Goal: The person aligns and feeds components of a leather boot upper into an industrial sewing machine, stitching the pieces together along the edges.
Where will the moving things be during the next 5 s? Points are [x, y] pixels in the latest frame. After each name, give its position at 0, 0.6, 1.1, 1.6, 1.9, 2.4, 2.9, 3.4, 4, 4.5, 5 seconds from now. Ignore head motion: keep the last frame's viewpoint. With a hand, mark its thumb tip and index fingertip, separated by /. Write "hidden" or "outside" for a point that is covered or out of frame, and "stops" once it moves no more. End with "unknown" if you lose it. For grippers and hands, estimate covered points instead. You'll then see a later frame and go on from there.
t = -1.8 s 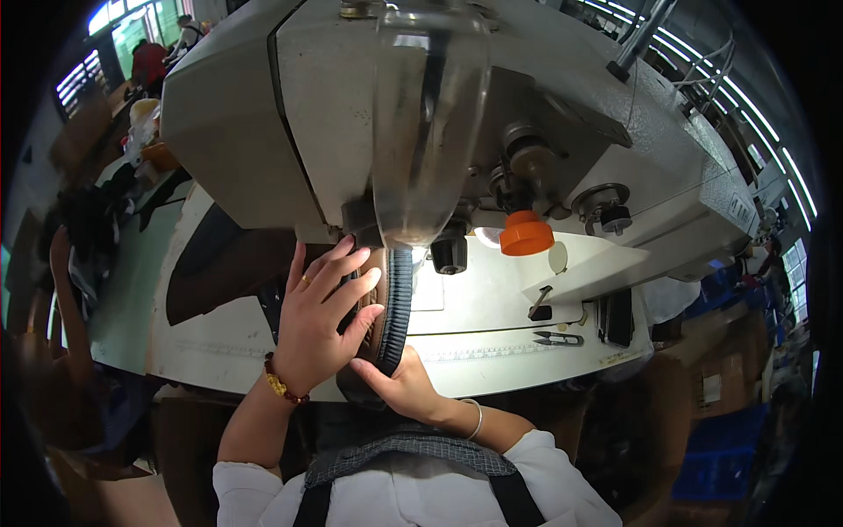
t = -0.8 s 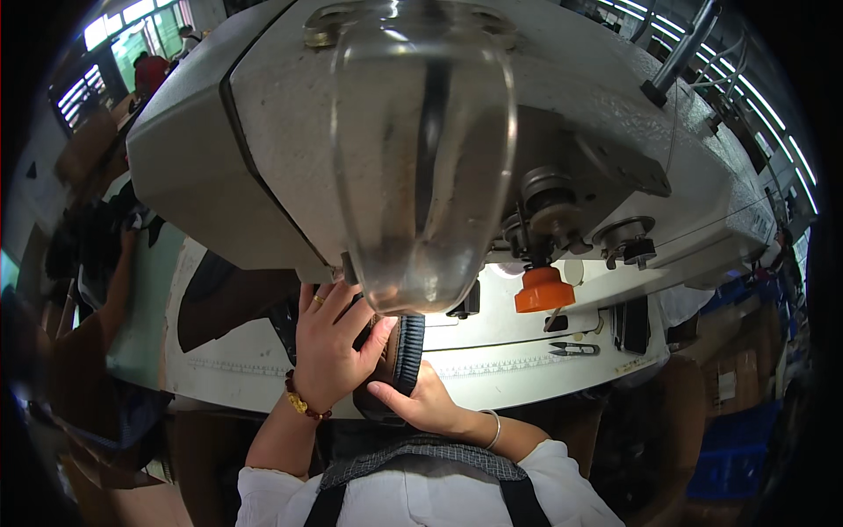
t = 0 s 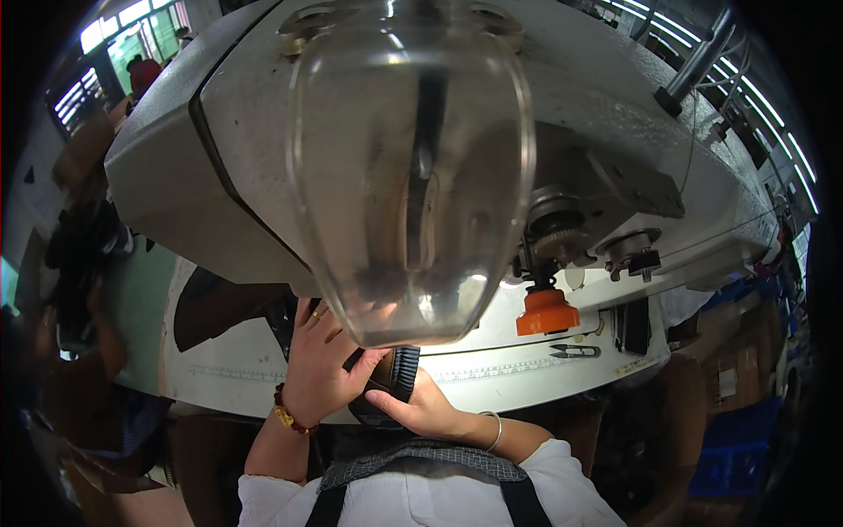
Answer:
brown and black leather boot upper: [362, 353] [355, 351] [279, 316] [274, 317] [227, 302] [317, 320] [314, 317] [313, 316] [309, 317] [296, 315] [295, 313]
left hand: [379, 347]/[391, 312] [377, 332]/[380, 304] [377, 325]/[379, 296] [371, 315]/[366, 298] [371, 301]/[361, 296] [342, 352]/[320, 329] [354, 325]/[360, 308] [357, 326]/[352, 299] [353, 316]/[344, 292] [349, 309]/[347, 285] [349, 301]/[347, 277]
right hand: [370, 398]/[363, 378] [375, 386]/[367, 367] [375, 380]/[366, 359] [374, 369]/[371, 352] [378, 362]/[387, 357] [377, 350]/[382, 353] [407, 361]/[402, 350] [424, 327]/[411, 335] [414, 332]/[410, 329] [418, 340]/[418, 330] [418, 343]/[408, 319]

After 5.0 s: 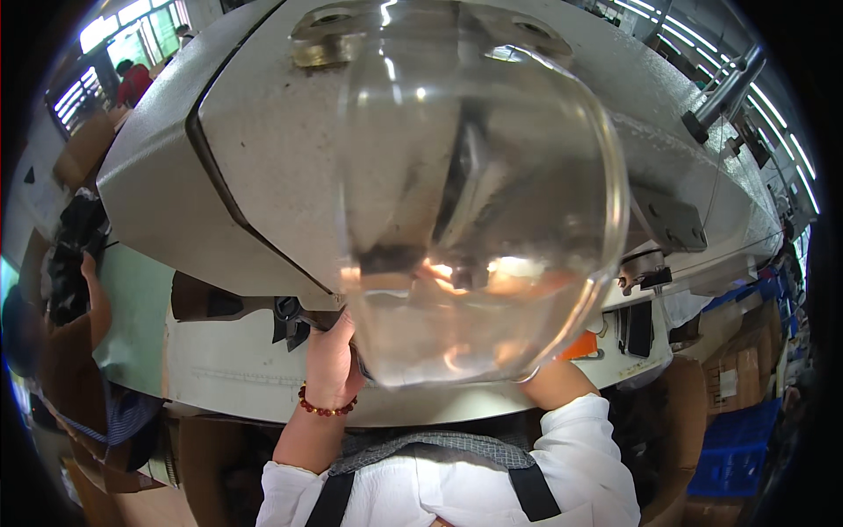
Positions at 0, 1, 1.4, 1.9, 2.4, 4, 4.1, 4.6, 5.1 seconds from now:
brown and black leather boot upper: [300, 318] [289, 317] [281, 314] [223, 301] [277, 309] [287, 312] stops
left hand: [355, 306]/[353, 281] [341, 295]/[348, 282] [338, 297]/[350, 280] [355, 294]/[347, 271] [349, 284]/[348, 262] [364, 284]/[363, 268] [365, 281]/[365, 265] [367, 285]/[365, 258] [363, 284]/[364, 255]
right hand: [424, 347]/[414, 323] [423, 346]/[425, 327] [424, 340]/[424, 323] [417, 332]/[425, 308] [423, 337]/[413, 302] [422, 324]/[428, 305] [423, 322]/[429, 302] [434, 320]/[429, 302] [447, 315]/[439, 291]

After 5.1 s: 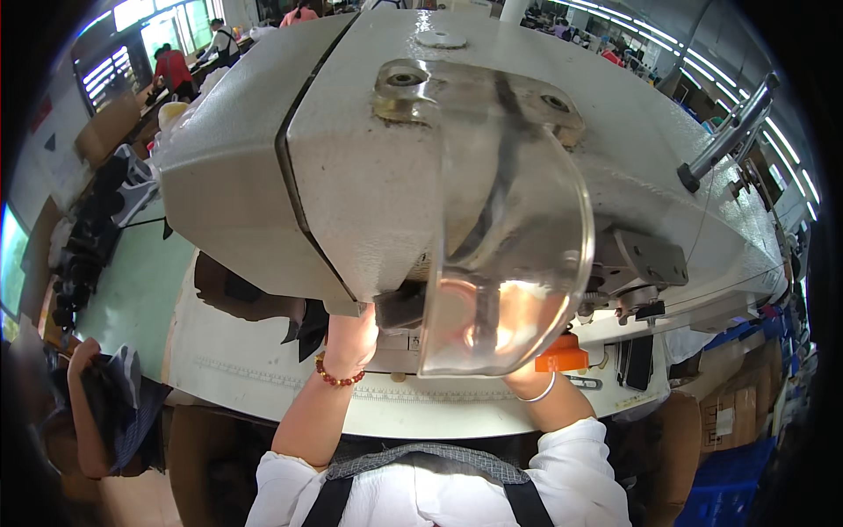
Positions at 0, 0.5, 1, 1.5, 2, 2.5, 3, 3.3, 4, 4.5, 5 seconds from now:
brown and black leather boot upper: [303, 314] [306, 310] [293, 354] [294, 350] [297, 354] [299, 356] [359, 377] [311, 351] [361, 403] [376, 395] [369, 403]
left hand: [375, 297]/[380, 269] [377, 292]/[374, 268] [381, 308]/[386, 309] [383, 307]/[390, 304] [394, 307]/[387, 293] [389, 303]/[388, 297] [365, 431]/[366, 396] [187, 324]/[198, 292] [337, 438]/[307, 376] [291, 303]/[287, 269] [391, 294]/[397, 275]
right hand: [455, 333]/[449, 310] [440, 333]/[441, 295] [447, 331]/[438, 321] [453, 328]/[440, 321] [451, 319]/[444, 310] [445, 325]/[448, 318] [422, 363]/[424, 347] [351, 359]/[363, 337] [389, 370]/[376, 348] [391, 371]/[400, 387] [441, 333]/[436, 322]

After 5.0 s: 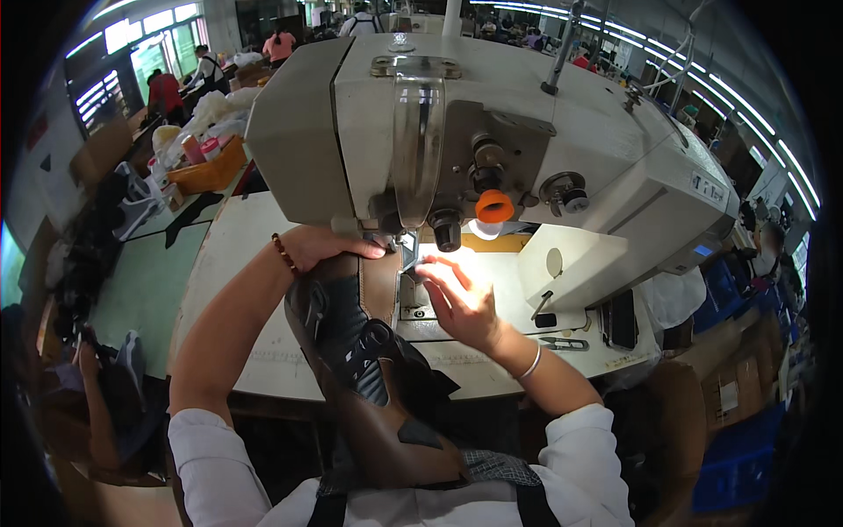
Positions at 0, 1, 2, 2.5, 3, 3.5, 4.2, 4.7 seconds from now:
brown and black leather boot upper: [366, 356] [366, 346] [367, 341] [369, 342] [372, 341] [378, 338] [415, 328] [401, 330]
left hand: [381, 256]/[385, 243] [343, 196]/[370, 188] [339, 189]/[355, 177] [345, 197]/[359, 181] [361, 207]/[370, 184] [365, 232]/[373, 226] [462, 368]/[390, 317] [434, 370]/[358, 304]
right hand: [425, 287]/[420, 274] [424, 282]/[424, 268] [431, 281]/[424, 264] [429, 279]/[423, 261] [421, 277]/[420, 260] [388, 307]/[379, 309] [433, 310]/[429, 306] [427, 324]/[423, 324]

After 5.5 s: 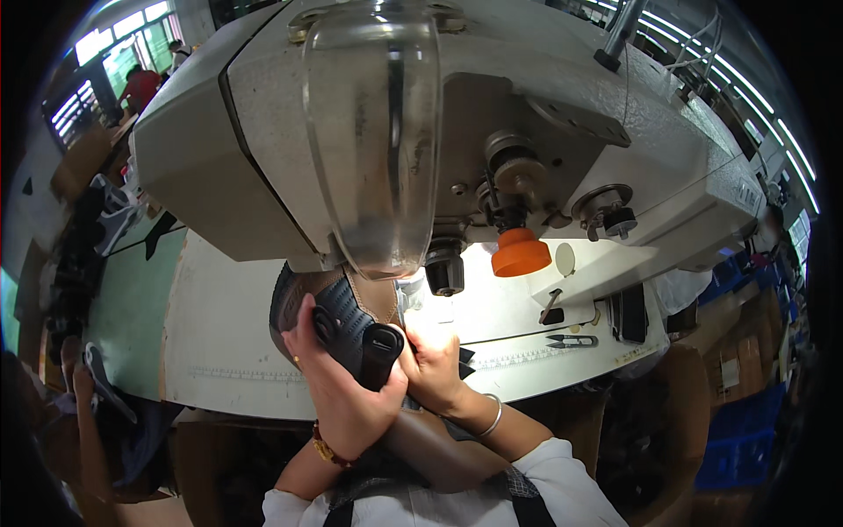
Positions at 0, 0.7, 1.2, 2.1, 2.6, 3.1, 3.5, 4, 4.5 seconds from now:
brown and black leather boot upper: [369, 345] [358, 356] [358, 353] [370, 355] [369, 353] [362, 355] [357, 355] [345, 352] [336, 349]
left hand: [380, 360]/[310, 300] [345, 369]/[263, 325] [337, 347]/[253, 294] [330, 323]/[248, 276] [319, 311]/[247, 264] [308, 289]/[252, 241] [308, 265]/[269, 234] [296, 250]/[294, 242] [294, 239]/[296, 228]
right hand: [387, 330]/[404, 344] [384, 335]/[399, 351] [379, 322]/[395, 336] [392, 313]/[389, 305] [395, 315]/[392, 314] [394, 319]/[389, 317] [394, 315]/[385, 309] [388, 317]/[380, 310] [388, 320]/[393, 299]

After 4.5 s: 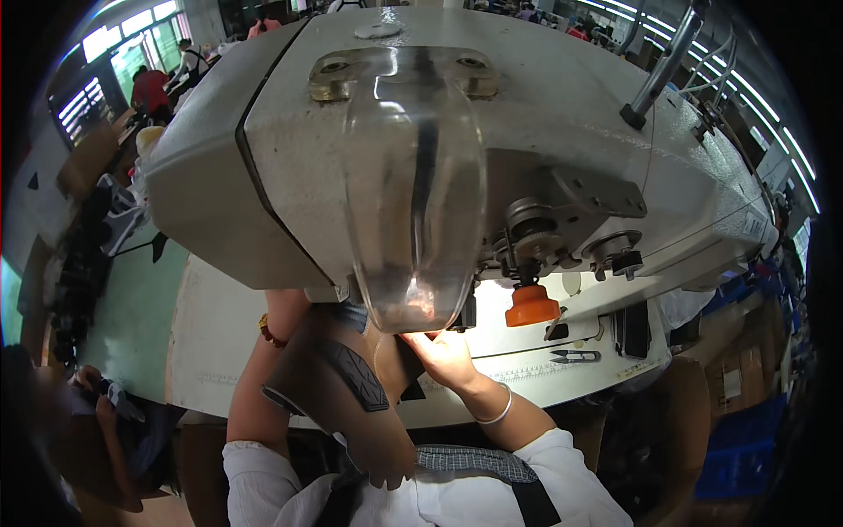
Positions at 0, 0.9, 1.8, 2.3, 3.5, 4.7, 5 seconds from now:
brown and black leather boot upper: [345, 362] [332, 349] [327, 326] [312, 320] [295, 311] [228, 305] [280, 374]
left hand: [305, 253]/[307, 242] [307, 216]/[316, 203] [367, 426]/[352, 407] [359, 330]/[365, 334] [339, 302]/[342, 304] [231, 337]/[232, 335] [240, 425]/[239, 420]
right hand: [397, 335]/[402, 314] [397, 330]/[387, 310] [392, 324]/[400, 343] [389, 317]/[395, 346] [414, 322]/[409, 308] [379, 367]/[376, 367] [362, 333]/[349, 349]

